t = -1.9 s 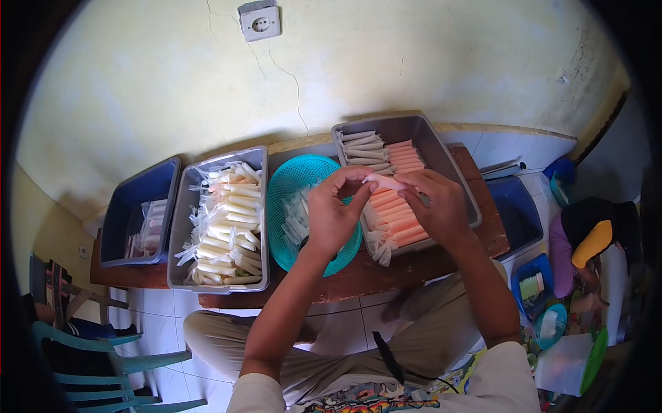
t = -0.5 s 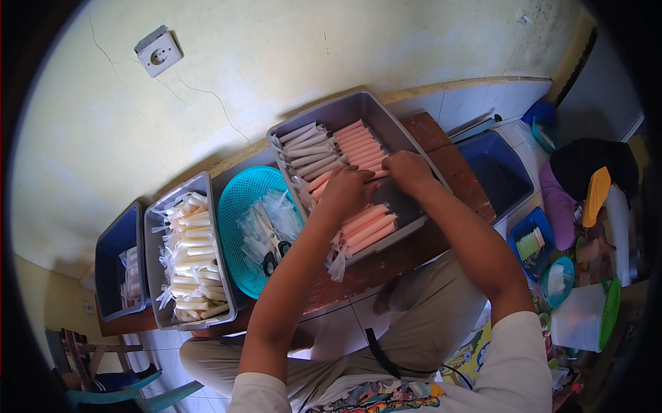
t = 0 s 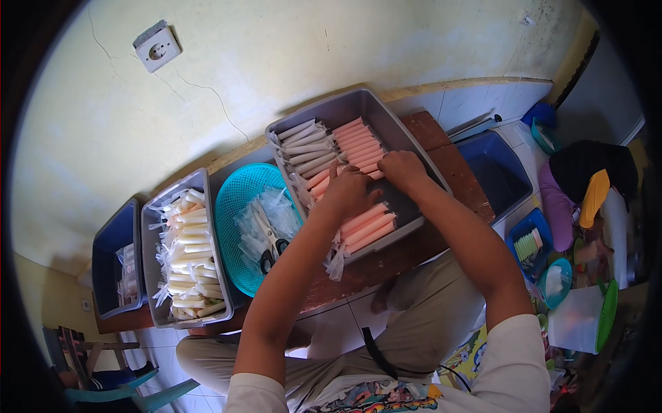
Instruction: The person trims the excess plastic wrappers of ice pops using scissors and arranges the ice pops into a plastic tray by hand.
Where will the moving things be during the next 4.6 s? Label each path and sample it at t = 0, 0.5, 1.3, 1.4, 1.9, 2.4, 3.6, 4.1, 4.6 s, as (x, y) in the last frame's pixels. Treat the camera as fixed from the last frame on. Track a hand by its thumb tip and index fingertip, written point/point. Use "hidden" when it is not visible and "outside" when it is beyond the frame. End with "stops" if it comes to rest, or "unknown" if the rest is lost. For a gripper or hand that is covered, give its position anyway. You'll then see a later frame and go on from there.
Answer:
pink ice pop: hidden hidden hidden hidden hidden (350, 205) (345, 209) (268, 216) (227, 243)
left hand: (378, 193)/(371, 184) (378, 192)/(371, 188) (375, 188)/(367, 190) (374, 187)/(368, 188) (362, 165)/(360, 159) (351, 210)/(348, 198) (332, 221)/(332, 208) (260, 216)/(248, 190) (220, 235)/(208, 216)
right hand: (385, 166)/(386, 169) (383, 165)/(382, 166) (386, 164)/(385, 166) (385, 164)/(384, 166) (374, 171)/(371, 162) (368, 202)/(363, 188) (363, 208)/(358, 198) (273, 227)/(269, 211) (227, 241)/(221, 226)

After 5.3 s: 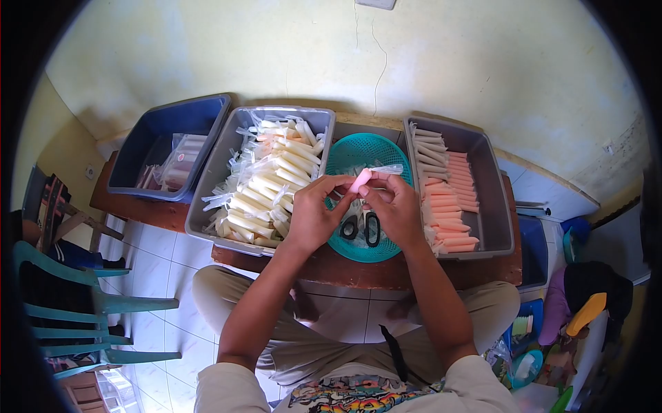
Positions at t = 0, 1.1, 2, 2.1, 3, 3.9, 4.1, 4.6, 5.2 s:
pink ice pop: (359, 183) (350, 184) (336, 172) (340, 177) (354, 190) (355, 191) (355, 190) (349, 179) (349, 180)
black-handled scissors: (360, 216) (364, 203) (373, 218) (373, 216) (378, 216) (379, 218) (378, 215) (364, 203) (356, 212)
left hand: (351, 197)/(352, 177) (345, 196)/(347, 178) (328, 183)/(334, 163) (332, 188)/(339, 167) (341, 203)/(354, 182) (344, 202)/(357, 181) (343, 203)/(354, 183) (341, 191)/(346, 171) (341, 192)/(346, 173)
right hand: (363, 185)/(366, 175) (358, 226)/(373, 210) (358, 265)/(372, 199) (357, 260)/(373, 197) (359, 252)/(378, 194) (358, 251)/(380, 199) (358, 250)/(381, 199) (349, 218)/(368, 180) (351, 223)/(366, 189)

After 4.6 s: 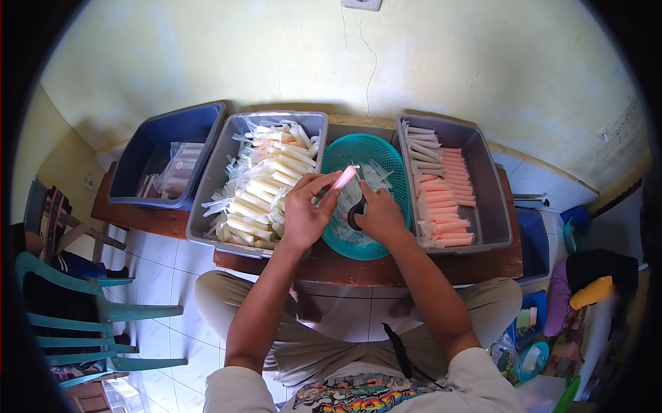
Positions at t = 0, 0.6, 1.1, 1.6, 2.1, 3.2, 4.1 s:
pink ice pop: (343, 179) (337, 179) (344, 179) (345, 177) (360, 183) (522, 169) (489, 201)
black-handled scissors: (360, 202) (353, 211) (350, 214) (354, 206) stops
left hand: (336, 191)/(339, 172) (336, 192)/(340, 173) (341, 192)/(345, 172) (339, 192)/(340, 168) (351, 190)/(337, 148) (468, 167)/(472, 145) (462, 199)/(459, 193)
right hand: (346, 217)/(363, 180) (348, 222)/(362, 189) (345, 227)/(362, 193) (345, 228)/(362, 192) (363, 219)/(365, 189) (484, 180)/(484, 166) (478, 202)/(474, 199)

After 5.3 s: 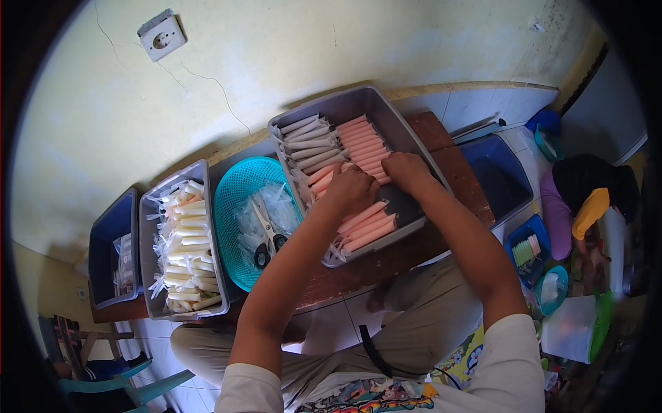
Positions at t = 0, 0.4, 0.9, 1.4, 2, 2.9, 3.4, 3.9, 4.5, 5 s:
pink ice pop: hidden hidden hidden (349, 226) (348, 223) (267, 216) (204, 244) (219, 234) stops
left hand: (371, 185)/(368, 191) (374, 161)/(376, 164) (347, 208)/(348, 194) (339, 238)/(338, 225) (338, 236)/(335, 227) (256, 215)/(245, 196) (211, 242)/(181, 218) (228, 248)/(221, 229) stops
right hand: (391, 167)/(391, 168) (389, 176)/(384, 166) (371, 203)/(366, 187) (364, 222)/(359, 214) (361, 220)/(359, 211) (274, 226)/(255, 201) (207, 241)/(190, 215) (219, 238)/(213, 217) (264, 254)/(273, 232) (268, 254)/(278, 229)

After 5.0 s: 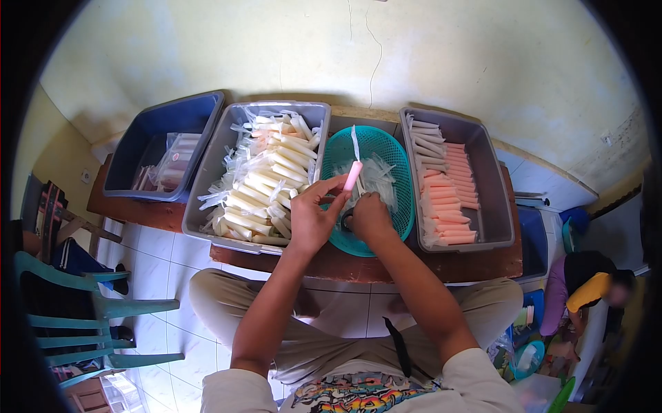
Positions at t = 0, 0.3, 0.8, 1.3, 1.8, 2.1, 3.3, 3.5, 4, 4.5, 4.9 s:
pink ice pop: (352, 178) (353, 178) (352, 160) (341, 165) (352, 182) stops
black-handled scissors: (356, 204) (361, 201) (383, 189) (391, 210) (385, 210) (386, 210) (384, 213) (386, 204) (363, 200) (356, 205) (353, 204)
left hand: (347, 195)/(346, 175) (348, 196)/(347, 176) (345, 176)/(346, 156) (326, 177)/(333, 160) (332, 190)/(345, 175) (329, 192)/(346, 177) (328, 192)/(342, 179) (330, 189)/(340, 176) stops
right hand: (349, 219)/(366, 202) (355, 218)/(369, 200) (371, 223)/(389, 174) (381, 262)/(391, 192) (372, 253)/(383, 192) (371, 252)/(383, 192) (366, 250)/(385, 198) (366, 240)/(387, 190) (351, 214)/(372, 180) (356, 215)/(367, 184) (354, 217)/(366, 184)

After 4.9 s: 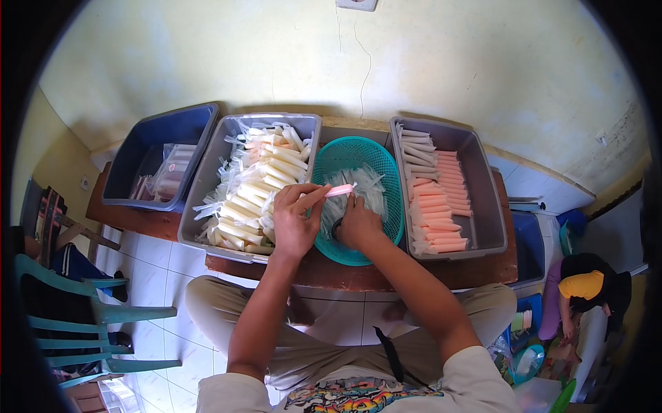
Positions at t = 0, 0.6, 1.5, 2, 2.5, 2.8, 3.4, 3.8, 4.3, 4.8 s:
pink ice pop: (337, 191) (341, 189) (402, 211) (461, 199) (479, 198) (473, 201) (458, 213) stops
left hand: (321, 198)/(328, 186) (325, 198)/(330, 184) (386, 208)/(389, 183) (458, 199)/(460, 183) (471, 186)/(470, 178) (468, 200)/(470, 193) (462, 220)/(448, 217) (464, 222)/(450, 224) stops
right hand: (345, 226)/(357, 194) (344, 220)/(345, 192) (404, 213)/(405, 200) (463, 210)/(462, 201) (485, 207)/(486, 198) (479, 206)/(480, 200) (459, 219)/(460, 215) (460, 217)/(459, 214) stops

